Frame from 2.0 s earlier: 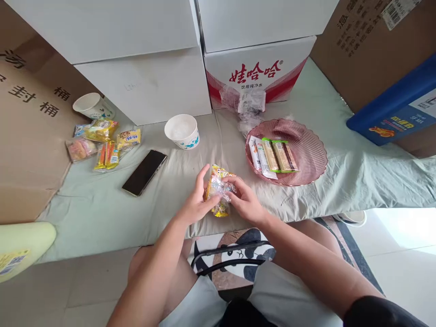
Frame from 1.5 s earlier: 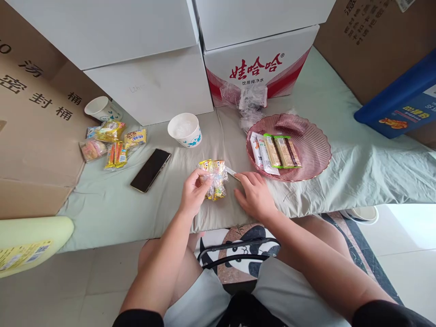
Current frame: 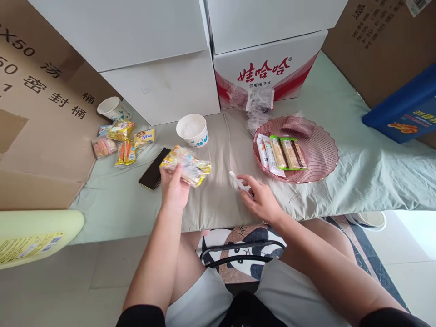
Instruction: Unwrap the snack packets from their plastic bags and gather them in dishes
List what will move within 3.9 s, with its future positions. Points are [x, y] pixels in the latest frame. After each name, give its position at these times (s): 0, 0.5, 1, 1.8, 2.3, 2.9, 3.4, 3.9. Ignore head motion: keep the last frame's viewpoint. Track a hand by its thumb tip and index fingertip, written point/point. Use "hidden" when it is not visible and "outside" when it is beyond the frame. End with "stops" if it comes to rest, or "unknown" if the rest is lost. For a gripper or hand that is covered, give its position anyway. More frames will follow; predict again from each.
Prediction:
bunch of bright yellow snack bars: [186, 166] [219, 183] [221, 191] [218, 192] [211, 191] [234, 183] [296, 149] [273, 150]
clear plastic wrap: [188, 167] [220, 183] [222, 187] [215, 185] [215, 179] [214, 191] [213, 196] [205, 197]
white utility knife: [240, 183] [240, 170] stops
left hand: [186, 163]/[177, 160] [215, 180]/[206, 166] [203, 177]/[201, 175] [201, 187]/[199, 188] [212, 192]/[207, 189] [197, 181]/[194, 182] [186, 175]/[182, 178] [190, 180]/[187, 180]
right hand: [243, 191]/[235, 180] [239, 193]/[231, 180] [248, 196]/[236, 193] [223, 217]/[217, 215] [221, 199]/[215, 181] [230, 194]/[226, 172] [270, 150]/[274, 142] [281, 142]/[280, 140]

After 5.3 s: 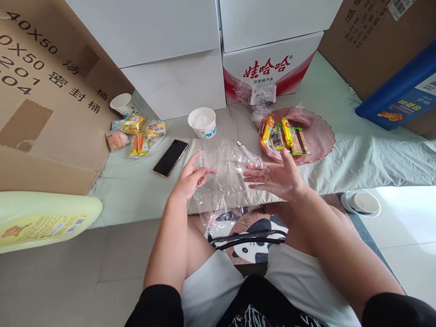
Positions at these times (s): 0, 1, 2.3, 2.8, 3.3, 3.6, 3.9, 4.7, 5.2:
clear plastic wrap: [225, 184] [224, 169] [223, 216] [234, 177] [234, 174] [236, 173] [238, 180] [231, 190] [234, 186]
left hand: [209, 168]/[205, 152] [192, 164]/[189, 165] [184, 158]/[201, 159] [224, 177]/[227, 169] [223, 176]/[217, 174] [230, 184]/[226, 173] [232, 185]/[237, 178] [221, 183]/[213, 183] [228, 183]/[221, 180]
right hand: [272, 149]/[247, 170] [279, 159]/[273, 159] [225, 204]/[231, 205] [242, 179]/[242, 181] [251, 179]/[242, 176] [240, 185]/[239, 183] [245, 190]/[235, 181] [244, 184]/[244, 171] [241, 181]/[244, 181]

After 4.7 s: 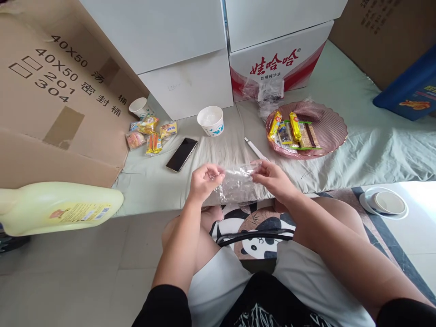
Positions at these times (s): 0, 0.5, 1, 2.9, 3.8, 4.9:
clear plastic wrap: [237, 183] [240, 178] [240, 179] [211, 118] stops
right hand: [250, 177]/[250, 165] [246, 174]/[249, 175] [251, 172]/[253, 171] [250, 160]/[249, 162] [240, 171]/[239, 174] [244, 162]/[241, 164]

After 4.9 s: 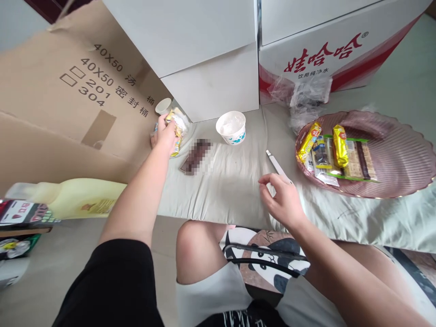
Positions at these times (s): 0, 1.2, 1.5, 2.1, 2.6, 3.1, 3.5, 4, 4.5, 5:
white utility knife: [278, 167] [249, 170] [246, 174] [255, 177] [266, 180] stops
bunch of yellow and dark snack packets: hidden [238, 162] [225, 155] [254, 175] [252, 177] [248, 185] [252, 183] [252, 183] [248, 185] [248, 186]
clear plastic wrap: hidden [237, 163] [224, 155] [252, 175] [249, 179] [248, 189] [248, 188] [250, 193] [241, 192] [243, 193]
right hand: [262, 185]/[258, 186] [257, 180]/[256, 174] [259, 184]/[255, 179] [268, 184]/[265, 167] [271, 183]/[268, 182] [275, 199]/[269, 188] [289, 207]/[276, 204] [275, 194]/[272, 185] [256, 197]/[245, 180] [254, 197]/[244, 177]

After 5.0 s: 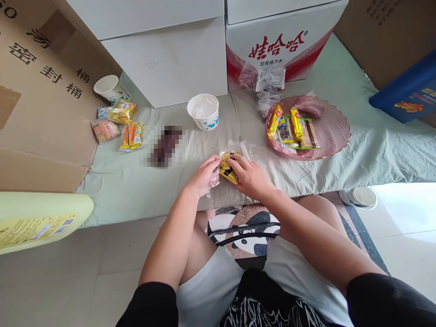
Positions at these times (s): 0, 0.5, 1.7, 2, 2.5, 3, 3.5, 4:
bunch of yellow and dark snack packets: [230, 168] [301, 152] [305, 142] stops
clear plastic wrap: [228, 173] [232, 168] [224, 148] [225, 150] [225, 142] [226, 147] [228, 142] [235, 163]
left hand: [225, 160]/[220, 163] [217, 154]/[214, 158] [171, 144]/[196, 150] [205, 150]/[202, 149] [195, 151]/[195, 154] [185, 153]/[175, 142] [186, 159]/[178, 161] [173, 147]/[174, 157]
right hand: [235, 178]/[224, 160] [302, 155]/[294, 137] [248, 146]/[247, 148] [249, 146]/[246, 147] [259, 136]/[254, 135] [263, 136]/[262, 122] [271, 142]/[275, 147] [265, 133]/[268, 133]

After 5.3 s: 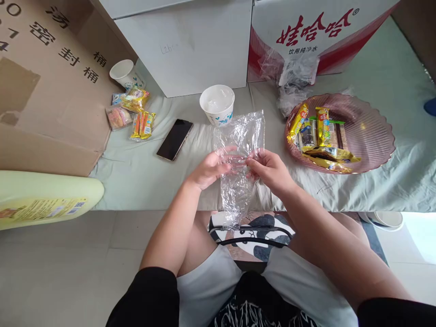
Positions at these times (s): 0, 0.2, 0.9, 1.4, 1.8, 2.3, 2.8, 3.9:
clear plastic wrap: [238, 165] [238, 166] [244, 165] [236, 163] [236, 162] [242, 158] [240, 168] [244, 153]
left hand: [231, 159]/[236, 153] [234, 158]/[234, 157] [219, 152]/[226, 165] [217, 154]/[211, 142] [227, 160]/[220, 141] [235, 161]/[232, 153] [232, 163]/[227, 159] [244, 152]/[229, 145]
right hand: [243, 162]/[247, 162] [254, 163]/[248, 158] [278, 136]/[258, 141] [251, 160]/[258, 137] [246, 165]/[246, 160] [249, 163]/[253, 160] [253, 159]/[255, 158] [255, 153]/[256, 152]

